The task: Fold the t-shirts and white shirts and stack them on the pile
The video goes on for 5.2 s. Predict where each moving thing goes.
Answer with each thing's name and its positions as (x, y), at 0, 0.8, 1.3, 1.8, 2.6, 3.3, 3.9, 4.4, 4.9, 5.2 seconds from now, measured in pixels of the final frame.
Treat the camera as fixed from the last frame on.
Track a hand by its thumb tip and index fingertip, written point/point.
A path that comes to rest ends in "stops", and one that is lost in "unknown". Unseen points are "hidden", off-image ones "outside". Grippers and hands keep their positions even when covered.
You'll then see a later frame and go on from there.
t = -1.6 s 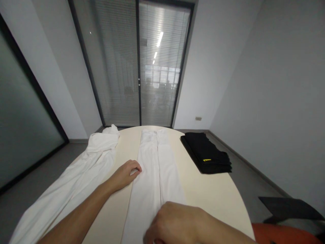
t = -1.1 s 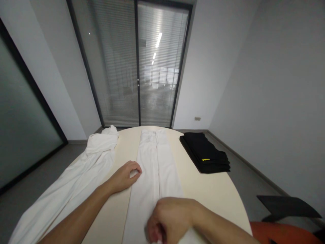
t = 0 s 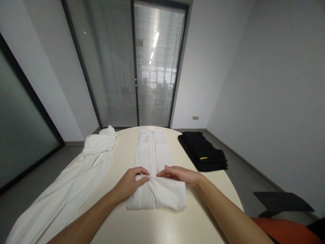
white garment: (155, 175) (154, 167) (154, 179) (155, 181) (155, 177) (155, 177) (154, 178) (154, 177) (156, 195) (157, 195)
left hand: (149, 178)/(149, 177) (145, 168)/(145, 160) (141, 188)/(147, 176) (146, 170)/(147, 161) (145, 180)/(154, 170) (147, 174)/(147, 161) (144, 177)/(150, 165) (141, 176)/(145, 168) (141, 200)/(136, 200) (144, 173)/(141, 180)
right hand: (164, 169)/(157, 178) (163, 166)/(159, 162) (167, 186)/(160, 177) (166, 171)/(163, 168) (159, 176)/(157, 165) (159, 174)/(157, 164) (157, 178)/(153, 166) (159, 171)/(155, 170) (162, 196)/(158, 194) (160, 175)/(158, 176)

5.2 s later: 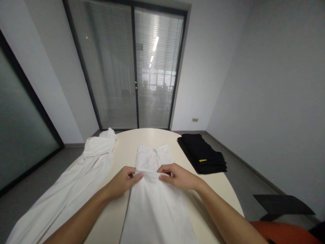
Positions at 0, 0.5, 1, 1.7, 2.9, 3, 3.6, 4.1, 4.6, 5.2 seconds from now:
left hand: (144, 175)/(140, 182) (139, 167)/(139, 157) (142, 173)/(142, 177) (140, 173)/(141, 164) (137, 166)/(140, 157) (138, 168)/(142, 158) (145, 173)/(146, 158) (142, 159)/(145, 155) (139, 157)/(139, 149) (137, 163)/(134, 157)
right hand: (160, 177)/(157, 178) (161, 160)/(159, 153) (170, 173)/(167, 167) (171, 173)/(171, 171) (167, 167)/(164, 158) (166, 169)/(162, 160) (167, 167)/(162, 157) (166, 157)/(161, 153) (167, 154)/(165, 148) (171, 158)/(172, 159)

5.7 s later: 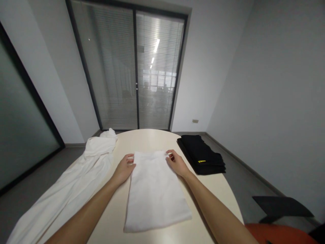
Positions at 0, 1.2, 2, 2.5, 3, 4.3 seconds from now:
white garment: (154, 192) (154, 198) (154, 194) (154, 177) (154, 168) (154, 167)
left hand: (136, 163)/(134, 156) (136, 160)/(136, 154) (134, 162)/(136, 157) (138, 162)/(140, 158) (139, 165)/(142, 161) (137, 172)/(136, 165)
right hand: (167, 158)/(166, 155) (169, 157)/(166, 156) (165, 161)/(166, 154) (161, 166)/(161, 157) (161, 170)/(161, 160) (175, 183)/(176, 175)

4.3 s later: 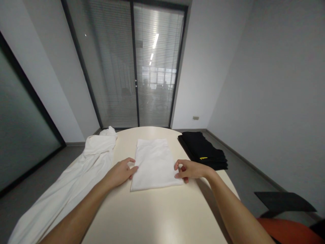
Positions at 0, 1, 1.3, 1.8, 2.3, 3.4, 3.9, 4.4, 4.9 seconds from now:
white garment: (155, 165) (155, 184) (156, 198) (156, 196) (157, 196) (157, 196) (157, 193) (156, 180) (157, 184)
left hand: (137, 170)/(136, 163) (135, 168)/(132, 172) (137, 161)/(135, 163) (137, 157)/(137, 158) (137, 157)/(140, 153) (140, 159)/(140, 149) (139, 158)/(142, 155) (141, 159)/(141, 158) (140, 169)/(140, 173)
right hand: (176, 180)/(177, 171) (173, 182)/(171, 178) (171, 176)/(171, 176) (173, 157)/(172, 153) (173, 156)/(172, 152) (169, 155)/(170, 150) (173, 162)/(172, 158) (175, 158)/(177, 155) (174, 176)/(179, 178)

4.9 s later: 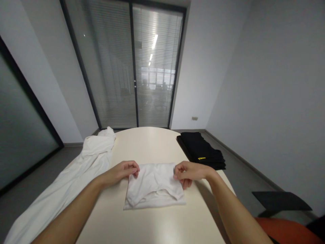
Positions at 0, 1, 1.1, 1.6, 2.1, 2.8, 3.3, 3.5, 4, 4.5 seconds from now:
white garment: (155, 185) (155, 171) (155, 170) (153, 168) stops
left hand: (138, 169)/(138, 173) (138, 162)/(139, 158) (138, 160)/(138, 158) (140, 178)/(142, 168) (141, 165)/(140, 167) (141, 165)/(142, 162) (140, 169)/(143, 167) (138, 166)/(142, 165) (141, 171)/(145, 165) (147, 177)/(149, 170)
right hand: (172, 177)/(178, 178) (171, 158)/(170, 155) (171, 156)/(169, 154) (156, 174)/(155, 170) (149, 176)/(148, 173) (146, 175)/(148, 172) (152, 177)/(152, 172) (151, 178)/(151, 175) (156, 180)/(152, 176) (161, 173)/(159, 169)

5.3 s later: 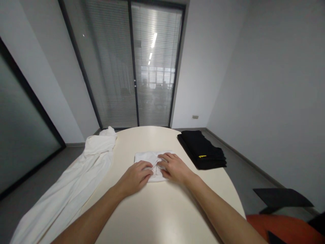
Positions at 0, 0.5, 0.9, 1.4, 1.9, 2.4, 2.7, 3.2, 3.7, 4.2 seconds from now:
left hand: (149, 175)/(154, 175) (150, 172)/(153, 164) (141, 169)/(148, 159) (140, 169)/(150, 162) (143, 170)/(147, 164) (142, 167)/(146, 166) (142, 172)/(146, 168) (142, 178)/(142, 179) (142, 173)/(137, 179) (141, 175)/(145, 164)
right hand: (163, 171)/(157, 165) (164, 166)/(159, 164) (154, 169)/(151, 168) (156, 167)/(155, 165) (164, 169)/(159, 164) (168, 170)/(166, 169) (171, 174)/(164, 167) (176, 180)/(169, 174) (172, 178)/(170, 177) (170, 172)/(163, 165)

